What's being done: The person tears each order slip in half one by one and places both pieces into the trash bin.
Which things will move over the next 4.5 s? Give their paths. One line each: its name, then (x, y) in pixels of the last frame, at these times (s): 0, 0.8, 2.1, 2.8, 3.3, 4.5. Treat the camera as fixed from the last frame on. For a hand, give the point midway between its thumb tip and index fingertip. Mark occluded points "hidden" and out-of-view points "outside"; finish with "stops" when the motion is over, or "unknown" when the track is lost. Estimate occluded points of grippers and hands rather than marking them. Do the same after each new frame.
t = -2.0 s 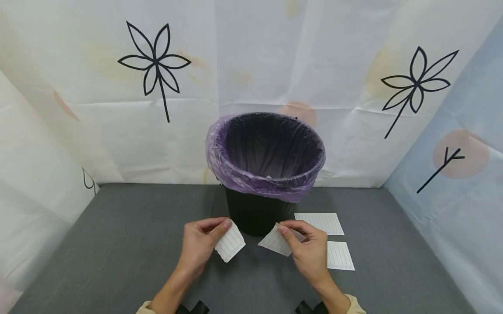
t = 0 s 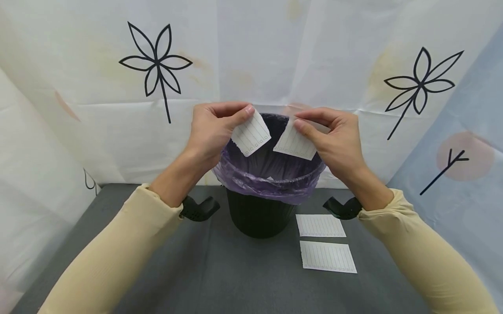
torn half of white order slip: (251, 133) (262, 131) (263, 137) hidden hidden hidden
torn half of white order slip: (296, 140) (293, 135) (272, 175) hidden hidden hidden
left hand: (252, 107) (268, 106) (270, 112) (265, 117) (247, 141) (272, 243)
right hand: (294, 119) (282, 118) (276, 119) (278, 129) (305, 152) (330, 234)

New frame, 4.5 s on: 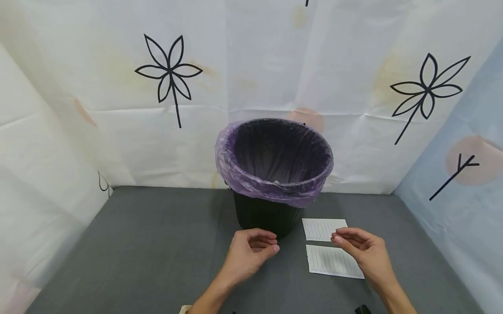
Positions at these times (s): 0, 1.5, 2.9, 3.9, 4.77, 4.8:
left hand: (278, 245) (315, 254) (317, 256) (318, 253) (322, 251) (322, 251)
right hand: (336, 237) (345, 243) (343, 244) (334, 254) (331, 252) (331, 252)

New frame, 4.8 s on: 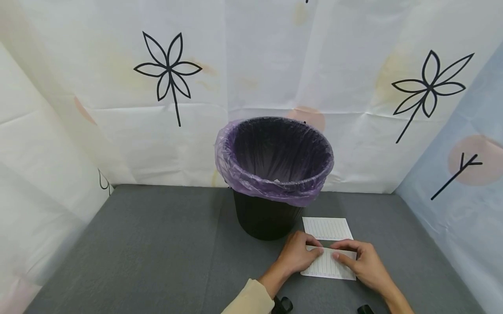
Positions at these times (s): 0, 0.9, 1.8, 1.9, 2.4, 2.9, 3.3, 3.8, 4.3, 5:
white lined order slip: (329, 263) (303, 267) (277, 259) (276, 260) (275, 259) stops
left hand: (322, 251) (299, 254) (273, 246) stops
right hand: (331, 252) (305, 254) (276, 247) (276, 248) (275, 247) (274, 248) stops

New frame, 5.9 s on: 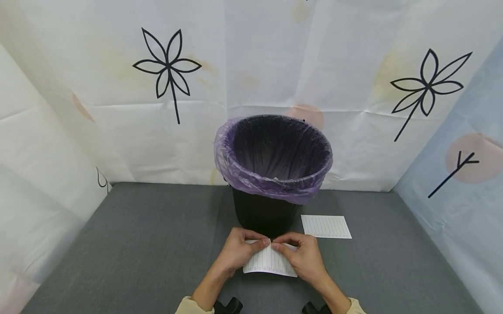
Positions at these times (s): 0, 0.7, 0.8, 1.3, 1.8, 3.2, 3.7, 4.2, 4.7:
white lined order slip: (270, 258) (266, 250) (266, 250) (265, 246) (263, 242) (238, 237) (214, 219) (199, 183) (237, 140)
torn half of white order slip: hidden hidden hidden hidden hidden (289, 238) (297, 235) (315, 219) (314, 185)
left hand: (269, 243) (263, 236) (262, 235) (257, 231) (251, 228) (235, 218) (207, 200) (190, 160) (229, 112)
right hand: (271, 246) (274, 243) (274, 243) (277, 240) (282, 235) (293, 227) (303, 224) (324, 207) (323, 170)

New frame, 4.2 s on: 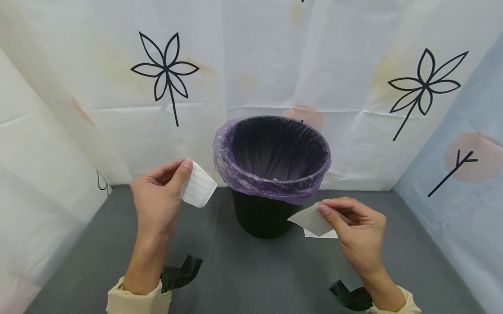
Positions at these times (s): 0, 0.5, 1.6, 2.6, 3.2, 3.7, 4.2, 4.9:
white lined order slip: (198, 185) (235, 142) (261, 140) hidden hidden hidden hidden hidden
torn half of white order slip: (314, 220) (312, 186) (285, 146) hidden hidden hidden hidden hidden
left hand: (188, 162) (226, 114) (265, 118) (271, 122) (278, 138) (288, 166) (305, 197) (323, 234)
right hand: (322, 207) (321, 171) (279, 127) (281, 131) (304, 144) (326, 164) (334, 186) (332, 209)

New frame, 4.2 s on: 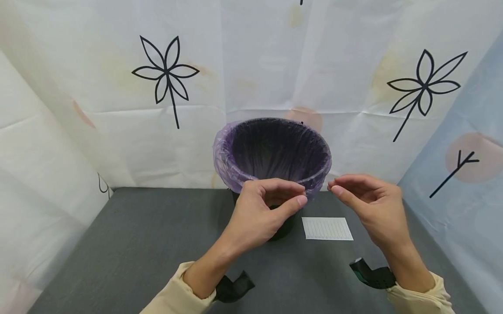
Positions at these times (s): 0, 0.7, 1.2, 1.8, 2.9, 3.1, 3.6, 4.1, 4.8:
white lined order slip: (327, 229) (327, 229) (327, 229) (327, 229) (329, 227) (328, 227) (330, 229) (332, 231) (333, 238)
left hand: (305, 197) (324, 235) (318, 243) (318, 242) (317, 222) (317, 222) (316, 228) (318, 232) (320, 229)
right hand: (335, 187) (333, 210) (336, 216) (342, 220) (343, 217) (340, 220) (335, 227) (333, 230) (334, 232)

